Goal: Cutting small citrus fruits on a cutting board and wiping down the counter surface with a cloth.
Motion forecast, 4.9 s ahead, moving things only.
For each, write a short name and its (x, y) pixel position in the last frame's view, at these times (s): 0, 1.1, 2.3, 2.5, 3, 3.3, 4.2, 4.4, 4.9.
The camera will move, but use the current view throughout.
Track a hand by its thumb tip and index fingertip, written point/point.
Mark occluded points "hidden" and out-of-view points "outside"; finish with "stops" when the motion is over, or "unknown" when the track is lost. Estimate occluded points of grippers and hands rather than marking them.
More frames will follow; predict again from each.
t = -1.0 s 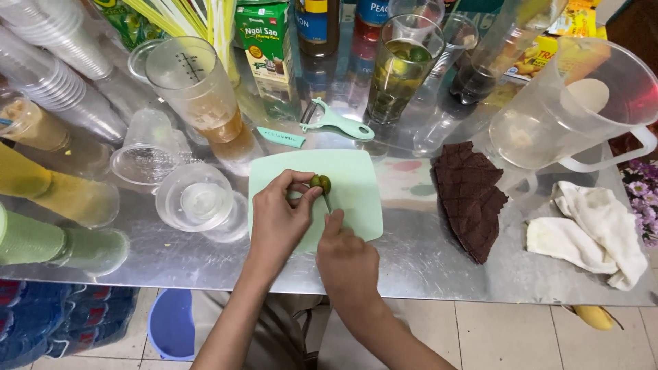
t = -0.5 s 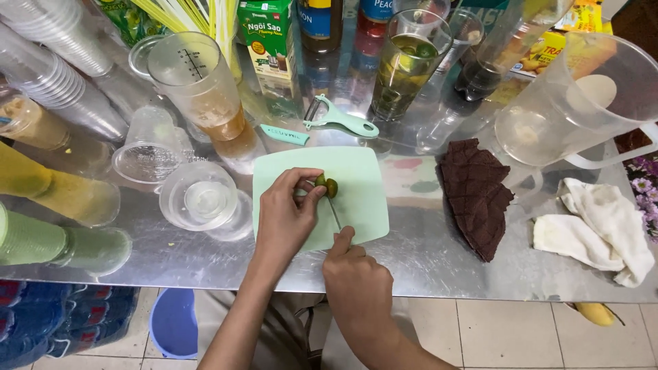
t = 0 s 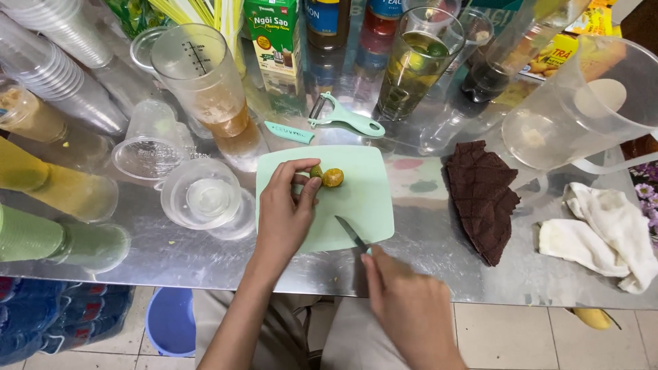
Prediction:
small knife with mint-green handle: (367, 249) (358, 203) (361, 218) (359, 216) (361, 231) (366, 234) (355, 205) (354, 205) (360, 199)
small citrus fruit half: (316, 173) (330, 177) (324, 182) (325, 183) (325, 184) (323, 182) (307, 170) stops
left hand: (314, 179)/(318, 165) (327, 182)/(325, 175) (326, 185)/(322, 172) (324, 185)/(323, 174) (324, 182)/(324, 177) (321, 180)/(323, 175) (299, 170)/(304, 157) (305, 173)/(307, 159) (306, 173)/(305, 162)
right hand: (366, 263)/(374, 247) (361, 208)/(355, 193) (368, 226)/(362, 221) (368, 225)/(363, 219) (367, 242)/(364, 228) (371, 245)/(368, 233) (360, 213)/(353, 207) (358, 212)/(353, 205) (366, 209)/(359, 199)

